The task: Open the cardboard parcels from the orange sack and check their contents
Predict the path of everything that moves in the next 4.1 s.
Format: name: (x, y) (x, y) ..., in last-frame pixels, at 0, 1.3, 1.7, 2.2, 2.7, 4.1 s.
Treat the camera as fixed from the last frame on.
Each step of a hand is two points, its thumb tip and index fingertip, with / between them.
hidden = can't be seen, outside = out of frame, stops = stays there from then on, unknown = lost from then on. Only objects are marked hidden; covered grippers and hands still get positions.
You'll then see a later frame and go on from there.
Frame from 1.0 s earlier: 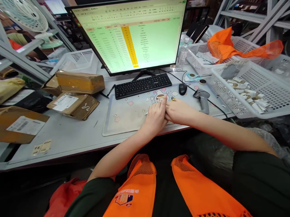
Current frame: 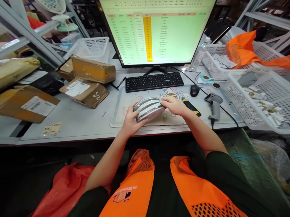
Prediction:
round beauty pouch: (149, 109) (149, 119) (143, 124) (143, 121) (142, 120) (140, 123)
left hand: (147, 120)/(141, 119) (150, 129)/(144, 121) (149, 133)/(138, 126) (142, 124)/(143, 125) (143, 122)/(143, 118) (133, 127)/(122, 112)
right hand: (161, 103)/(165, 108) (157, 116)/(152, 112) (149, 130)/(147, 134) (153, 121)/(150, 119) (147, 121)/(145, 121) (156, 118)/(151, 108)

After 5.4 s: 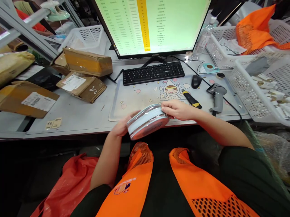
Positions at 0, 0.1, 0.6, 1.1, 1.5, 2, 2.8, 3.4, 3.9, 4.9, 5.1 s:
round beauty pouch: (148, 121) (149, 114) (145, 111) (123, 120) (105, 114) (100, 111) stops
left hand: (129, 116)/(137, 111) (133, 121)/(137, 104) (141, 115)/(139, 106) (121, 128)/(109, 114) (100, 110)/(96, 109) (137, 91)/(135, 86) (139, 81)/(136, 77) stops
right hand: (160, 110)/(167, 115) (160, 108)/(167, 113) (152, 102)/(157, 107) (130, 116)/(133, 112) (173, 90)/(176, 87) (180, 86)/(184, 81) (190, 82)/(193, 76) stops

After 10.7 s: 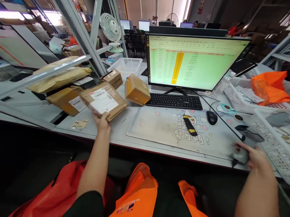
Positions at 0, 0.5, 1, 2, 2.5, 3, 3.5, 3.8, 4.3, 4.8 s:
black and yellow utility knife: (190, 126) (190, 126) (190, 126) (188, 121) (179, 151) (187, 136) (195, 143) (191, 143) (159, 141) (188, 130)
grey barcode scanner: (222, 141) (204, 150) (224, 146) (244, 143) stops
taped cardboard parcel with white label: (103, 102) (150, 115) (141, 119) (145, 122) (143, 119) (144, 120) (139, 116) (132, 122) (133, 122) (137, 122)
left hand: (109, 110)/(97, 106) (156, 137)/(133, 123) (138, 133)/(130, 115) (164, 137)/(163, 125) (158, 138)/(156, 124) (158, 137)/(157, 125) (134, 129)/(129, 117) (131, 126)/(134, 116) (143, 137)/(142, 124) (123, 132)/(126, 127)

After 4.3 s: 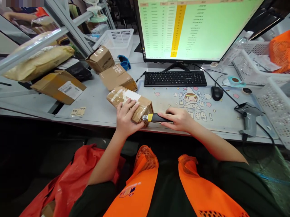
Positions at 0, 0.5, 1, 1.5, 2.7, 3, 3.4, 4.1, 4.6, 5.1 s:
black and yellow utility knife: (158, 118) (191, 105) (148, 123) (203, 84) (209, 104) stops
taped cardboard parcel with white label: (130, 104) (134, 104) (147, 106) (150, 110) (147, 117) (149, 119) (144, 109) (139, 104) stops
pale blue product box: hidden hidden hidden hidden hidden (159, 121) (149, 108) (146, 102) (145, 97) (142, 102)
left hand: (142, 118)/(139, 104) (120, 114)/(123, 109) (148, 123)/(122, 111) (150, 127)/(129, 110) (143, 102)/(140, 104) (146, 102)/(143, 112) (145, 102)/(146, 92) (135, 95)/(135, 103) (138, 93)/(136, 101) (112, 112)/(122, 114)
right hand: (160, 123)/(156, 114) (192, 109)/(190, 100) (154, 127)/(148, 117) (200, 93)/(202, 88) (153, 120)/(151, 105) (159, 132)/(166, 131) (155, 114)/(158, 115) (135, 114)/(143, 105) (135, 107)/(147, 113) (143, 113)/(147, 115)

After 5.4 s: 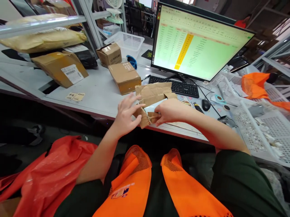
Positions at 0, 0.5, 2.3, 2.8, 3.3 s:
taped cardboard parcel with white label: (153, 104) (153, 100) (159, 101) (168, 100) (176, 100)
pale blue product box: (153, 107) (153, 100) (167, 87) (175, 97) hidden
left hand: (142, 113)/(145, 108) (140, 100)/(146, 100) unknown
right hand: (155, 121)/(158, 116) (148, 112)/(150, 114) (168, 105)/(166, 94) (181, 97)/(176, 99) (164, 141)/(184, 116)

